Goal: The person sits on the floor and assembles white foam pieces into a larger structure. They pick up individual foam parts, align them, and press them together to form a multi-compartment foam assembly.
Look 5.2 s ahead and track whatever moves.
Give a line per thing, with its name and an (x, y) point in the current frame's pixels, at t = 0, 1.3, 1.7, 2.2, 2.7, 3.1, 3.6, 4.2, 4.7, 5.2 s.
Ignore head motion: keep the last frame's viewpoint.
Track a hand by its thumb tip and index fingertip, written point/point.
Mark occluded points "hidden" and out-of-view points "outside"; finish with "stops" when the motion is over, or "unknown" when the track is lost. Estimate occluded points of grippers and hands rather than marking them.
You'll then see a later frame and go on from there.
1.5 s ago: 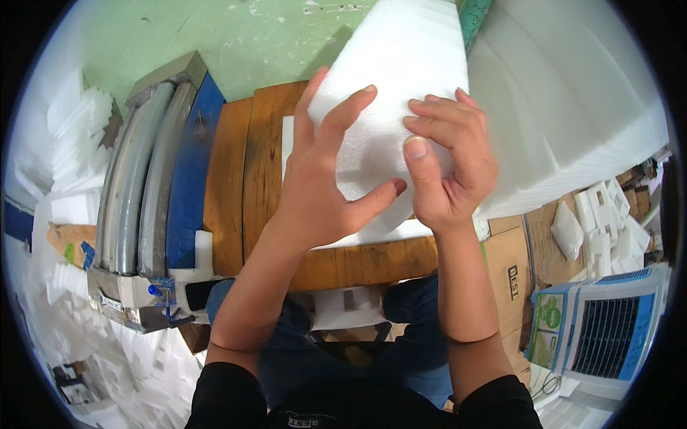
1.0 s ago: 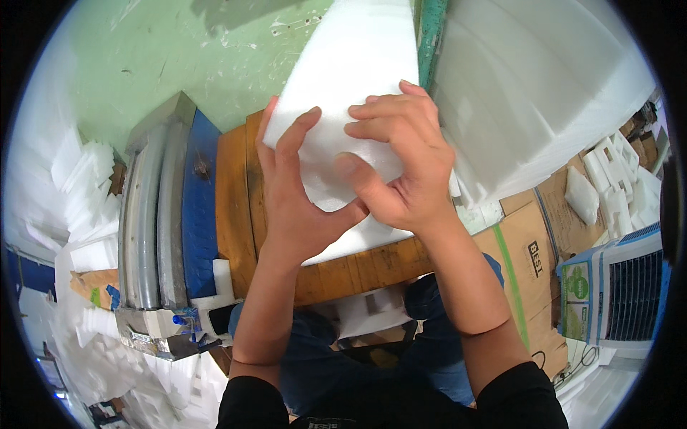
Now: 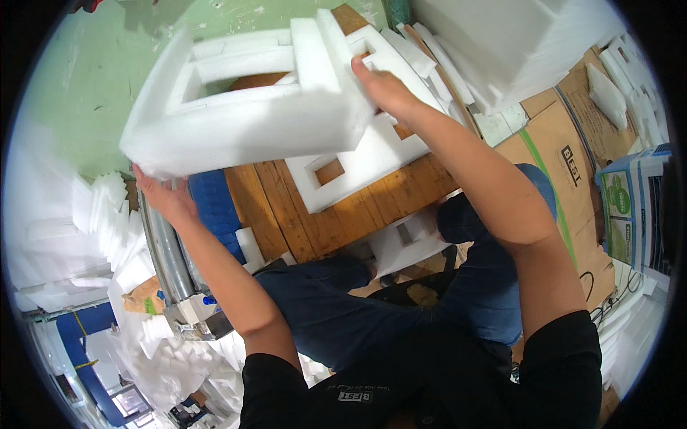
white foam tray assembly with side walls: (252, 97) (305, 98) (309, 109) (309, 111) (307, 114) (303, 131) (305, 132) (289, 143) (265, 143) (328, 126)
left hand: (138, 175)/(137, 166) (243, 205)/(192, 182) (270, 219)/(185, 184) (269, 214)/(182, 187) (263, 218)/(177, 194) (182, 237)/(196, 189) (200, 216)/(191, 194) (199, 208)/(180, 188) (166, 211)/(154, 185) (298, 172)/(250, 162)
right hand: (353, 60)/(353, 92) (494, 12)/(470, 13) (495, 16)/(481, 15) (473, 23)/(472, 9) (475, 26)/(483, 15) (462, 22)/(439, 21) (414, 42)/(417, 19) (392, 58)/(425, 15) (389, 19)/outside (412, 116)/(397, 71)

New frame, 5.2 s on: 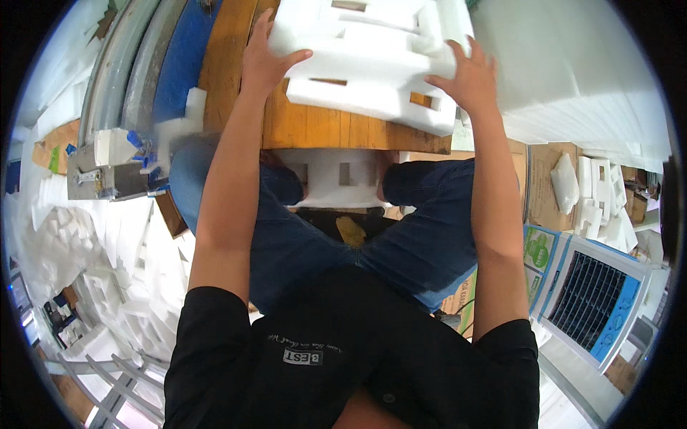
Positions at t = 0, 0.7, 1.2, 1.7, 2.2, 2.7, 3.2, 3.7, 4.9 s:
white foam tray assembly with side walls: (370, 32) (367, 69) (379, 75) (381, 78) (398, 85) (418, 86) (409, 75) (380, 58) (416, 17)
left hand: (311, 51)/(270, 18) (318, 54)/(286, 20) (323, 37)/(285, 17) (314, 34)/(293, 29) (321, 30)/(300, 24) (317, 36)/(294, 28) (321, 34)/(293, 30) (317, 36)/(299, 24) outside
right hand: (436, 73)/(454, 37) (410, 69)/(414, 47) (404, 63)/(414, 45) (382, 36)/(392, 25) (394, 36)/(398, 31) (424, 67)/(429, 40) (402, 63)/(409, 33) (417, 32)/(423, 11) (563, 80)/(532, 38)

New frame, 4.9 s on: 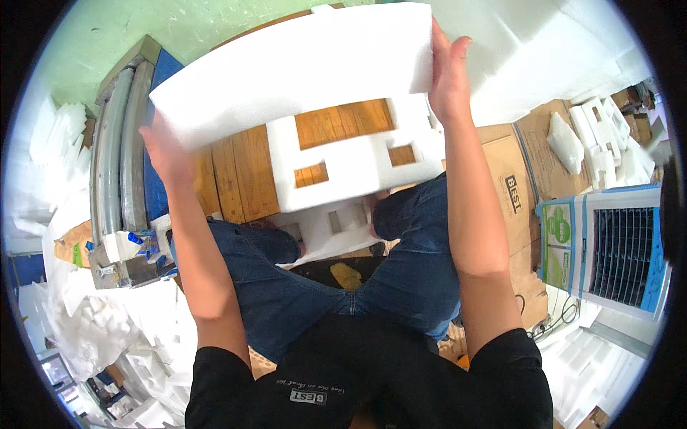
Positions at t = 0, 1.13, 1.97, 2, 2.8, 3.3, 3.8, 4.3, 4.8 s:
white foam tray assembly with side walls: (295, 70) (298, 81) (303, 89) (304, 90) (301, 81) (330, 73) (330, 82) (369, 117) (358, 120)
flat white foam panel with cutouts: (346, 134) (346, 134) (346, 134) (346, 134) (346, 134) (384, 164) (370, 156) (312, 174) (312, 174)
long white foam strip: (322, 9) (322, 9) (322, 9) (322, 9) (322, 9) (322, 9) (322, 9) (322, 9) (268, 60)
left hand: (139, 127)/(163, 102) (174, 134)/(184, 123) (229, 141)/(224, 143) (230, 141)/(224, 143) (222, 139)/(231, 138) (324, 185)/(303, 182) (309, 172)/(296, 170) (235, 126)/(238, 132) (276, 73)/(272, 60)
right hand: (468, 40)/(426, 16) (426, 40)/(410, 43) (380, 121)/(405, 100) (380, 122)/(406, 100) (338, 97)/(368, 64) (269, 113)/(277, 91) (416, 125)/(397, 91) (451, 109)/(466, 86) (445, 90)/(454, 65)

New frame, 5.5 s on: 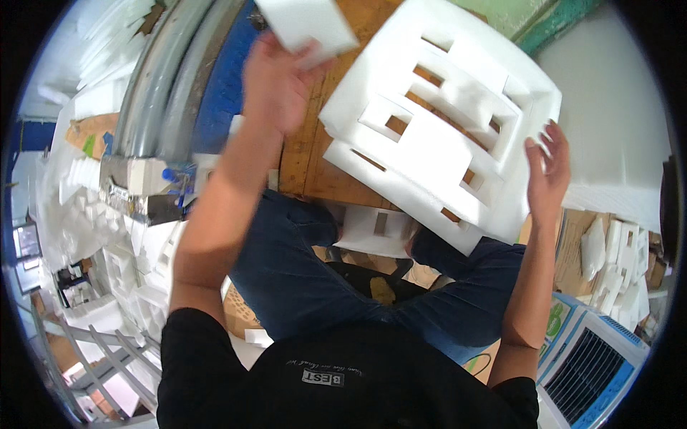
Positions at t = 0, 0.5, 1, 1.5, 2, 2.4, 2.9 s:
white foam tray assembly with side walls: (449, 113) (440, 131) stops
long white foam strip: (306, 19) (233, 72) (142, 97) (119, 99) (118, 80) (106, 45) (104, 47)
left hand: (309, 42)/(291, 26) (411, 152)/(395, 113) (416, 105)/(392, 85) (389, 76)/(370, 54) (415, 87)/(393, 64) (420, 88)/(409, 70) (328, 50)/(332, 44)
right hand: (528, 142)/(552, 122) (343, 107)/(318, 38) (236, 57)/(201, 42) (150, 64)/(136, 51) (108, 52)/(121, 24) (148, 42)/(161, 14) (122, 22)/(140, 21)

